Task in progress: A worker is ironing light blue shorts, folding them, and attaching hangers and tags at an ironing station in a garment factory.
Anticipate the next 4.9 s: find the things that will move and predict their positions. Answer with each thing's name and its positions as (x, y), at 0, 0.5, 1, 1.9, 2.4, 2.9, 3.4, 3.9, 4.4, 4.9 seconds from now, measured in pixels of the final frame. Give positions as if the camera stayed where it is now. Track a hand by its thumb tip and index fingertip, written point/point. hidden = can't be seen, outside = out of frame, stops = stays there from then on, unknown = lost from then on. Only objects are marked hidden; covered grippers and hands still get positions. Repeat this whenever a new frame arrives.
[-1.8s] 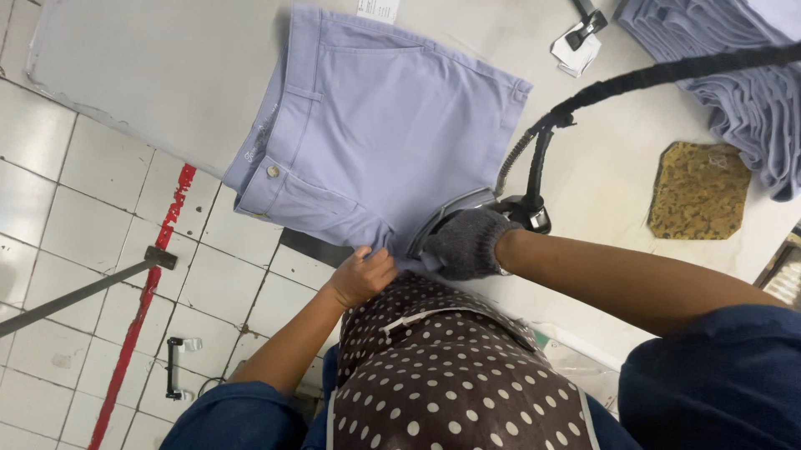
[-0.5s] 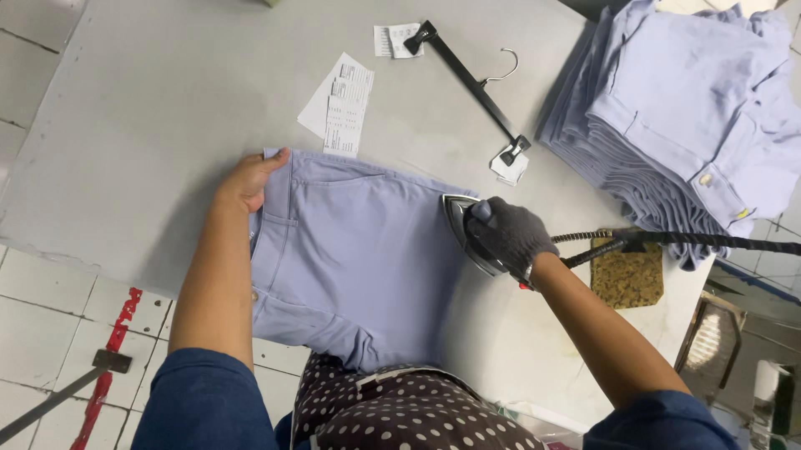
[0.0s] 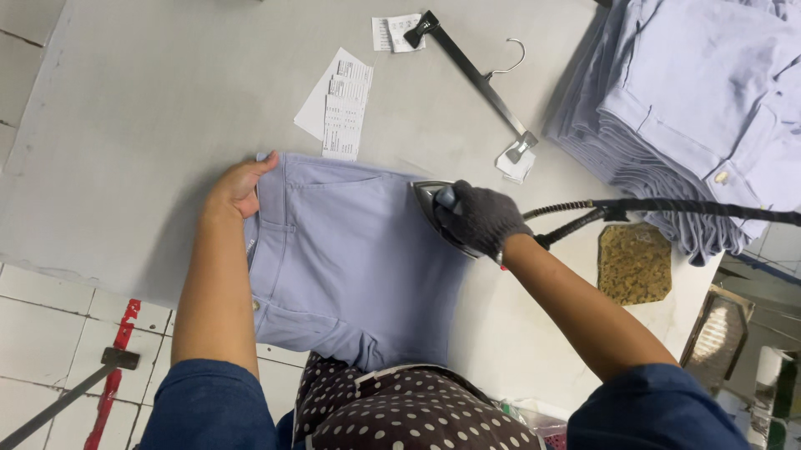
light blue shorts: (354, 259) (345, 260) (340, 276) outside outside (337, 352) (361, 303) stops
steam iron: (457, 219) (539, 264) (589, 293) stops
black clip hanger: (476, 81) (476, 81) (476, 81) (476, 81) (476, 81) (476, 81) (464, 73) (442, 121) (422, 214) (407, 227)
small white paper tag: (396, 34) (396, 34) (396, 34) (396, 34) (396, 34) (396, 34) (396, 34) (381, 45) (318, 223) (313, 226)
left hand: (280, 155)/(290, 168) (258, 187)/(256, 193) (287, 353)/(280, 343) outside outside (238, 283)/(234, 262) (258, 187)/(234, 174) (257, 181)/(241, 172) (293, 240)/(291, 238) (303, 235)/(301, 230)
right hand: (440, 225)/(458, 207) (531, 261)/(544, 246) (488, 292)/(485, 258) outside outside (476, 348)/(482, 328) (453, 81)/(460, 68) (414, 49)/(426, 52) (339, 197)/(332, 188) (334, 198)/(329, 190)

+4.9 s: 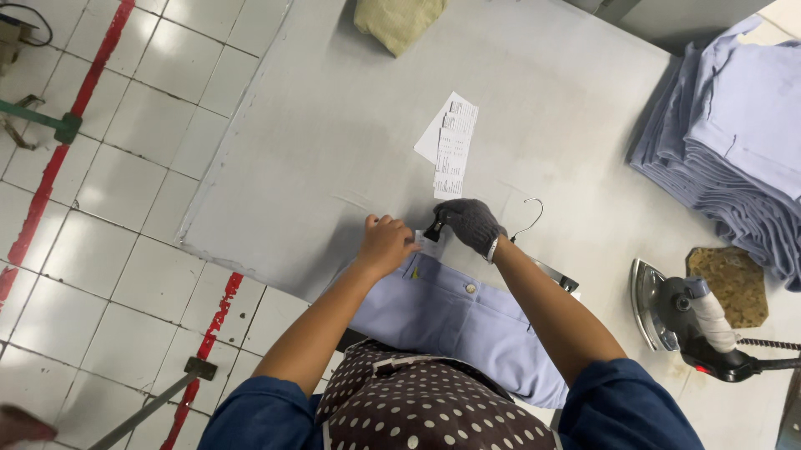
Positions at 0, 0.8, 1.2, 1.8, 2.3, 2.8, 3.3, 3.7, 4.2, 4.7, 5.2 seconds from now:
light blue shorts: (461, 319) (461, 319) (459, 320) (471, 332) (457, 328) (471, 340) (466, 327) (466, 327) (462, 325) (458, 328) (469, 323)
black clip hanger: (507, 247) (496, 256) (494, 248) (493, 255) (529, 252) (542, 244) (542, 244) (519, 255) (503, 253) (485, 258) (491, 260)
small white paper tag: (425, 244) (417, 244) (416, 245) (420, 257) (438, 256) (402, 264) (427, 257) (419, 255) (411, 257) (402, 266) (415, 259)
left hand: (414, 252)/(410, 248) (407, 245)/(406, 240) (393, 257)/(394, 255) (404, 268)/(407, 260) (433, 265)/(433, 258) (381, 279)/(398, 284) (416, 279)/(429, 278) (412, 277)/(410, 245) (402, 274)/(407, 247) (395, 262)/(392, 253) (512, 274)/(521, 257)
right hand: (443, 220)/(437, 214) (430, 234)/(422, 228) (419, 234)/(414, 226) (419, 234)/(420, 226) (470, 219)/(469, 216) (431, 276)/(442, 269) (455, 258)/(466, 245) (456, 227)/(460, 214) (434, 220)/(432, 215) (418, 240)/(414, 237) (555, 300)/(563, 287)

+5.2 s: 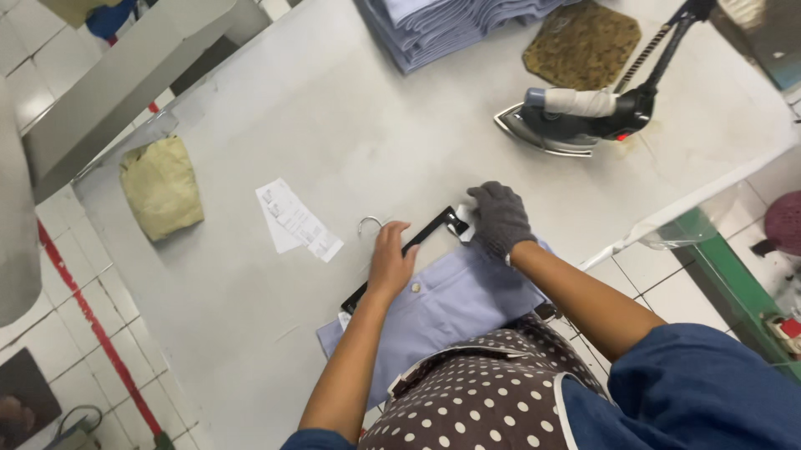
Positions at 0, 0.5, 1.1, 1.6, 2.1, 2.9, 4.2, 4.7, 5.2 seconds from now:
light blue shorts: (438, 312) (452, 307) (457, 314) (459, 315) (432, 330) outside hidden hidden hidden
steam iron: (566, 121) (566, 121) (566, 121) (566, 121) (566, 121) (540, 164) outside outside outside
black clip hanger: (400, 256) (398, 270) (400, 273) (400, 286) (409, 288) outside hidden hidden hidden
small white paper tag: (345, 320) (345, 320) (345, 320) (345, 320) (345, 320) outside outside hidden hidden
left hand: (416, 253)/(409, 235) (457, 233)/(459, 229) (460, 239)/(463, 232) (478, 259)/(479, 256) (496, 274)/(492, 268) outside unknown
right hand: (467, 227)/(464, 210) (497, 270)/(498, 259) (502, 274)/(498, 263) (508, 286)/(508, 276) (506, 274)/(506, 266) (532, 188)/(534, 180) outside outside outside

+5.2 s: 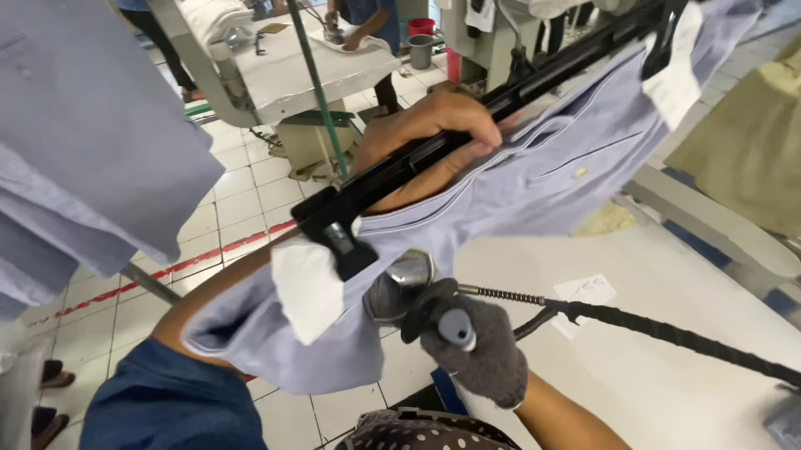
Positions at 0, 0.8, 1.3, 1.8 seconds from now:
light blue shorts: (438, 231) (196, 116) (119, 85) hidden
steam iron: (419, 300) hidden hidden (537, 404)
black clip hanger: (482, 119) outside hidden hidden
left hand: (488, 152)/(494, 145) (41, 67)/(59, 56) outside unknown

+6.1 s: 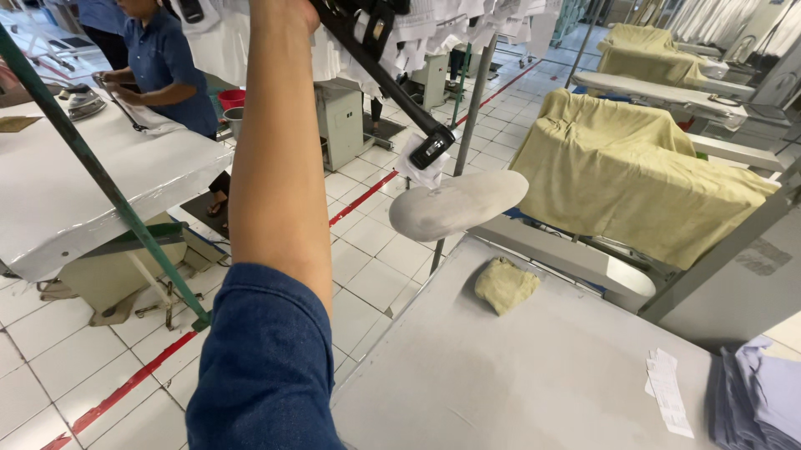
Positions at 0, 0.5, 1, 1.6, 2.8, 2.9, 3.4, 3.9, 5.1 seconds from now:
bunch of black clip hangers: hidden hidden (349, 162) (543, 397) (611, 350) stops
light blue shorts: hidden hidden hidden outside outside outside (705, 425) (607, 446) (757, 397)

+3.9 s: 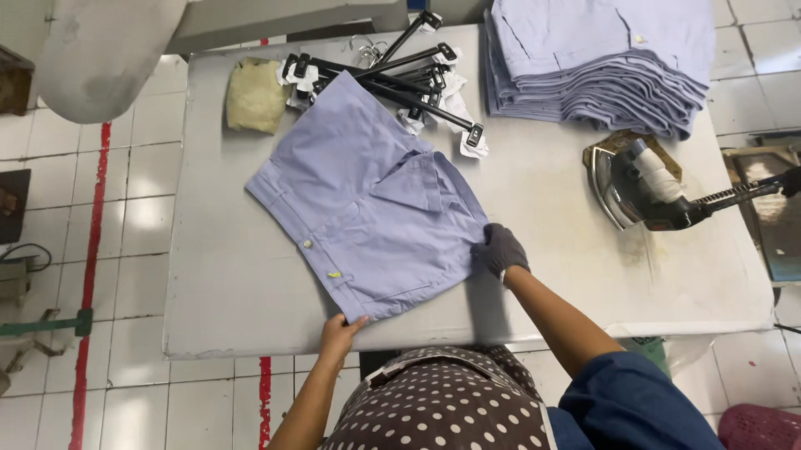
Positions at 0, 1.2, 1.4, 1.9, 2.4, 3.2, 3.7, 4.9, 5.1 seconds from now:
light blue shorts: (369, 206) (319, 117) (362, 127) (388, 233) (386, 229) (404, 219) (392, 221) (383, 212) (383, 228)
left hand: (374, 320)/(361, 328) (141, 72)/(133, 62) (230, 188)/(218, 175) (348, 333)/(346, 325) (326, 241)/(319, 243) (455, 194)/(459, 180) (435, 192)/(418, 183) (452, 291)/(456, 252) (453, 253)/(450, 223)
right hand: (473, 253)/(487, 237) (545, 84)/(539, 85) (522, 154)/(525, 144) (489, 300)/(497, 281) (485, 296)/(497, 286) (476, 290)/(487, 296) (458, 179)/(467, 184) (489, 292)/(488, 298) (500, 311)/(504, 295)

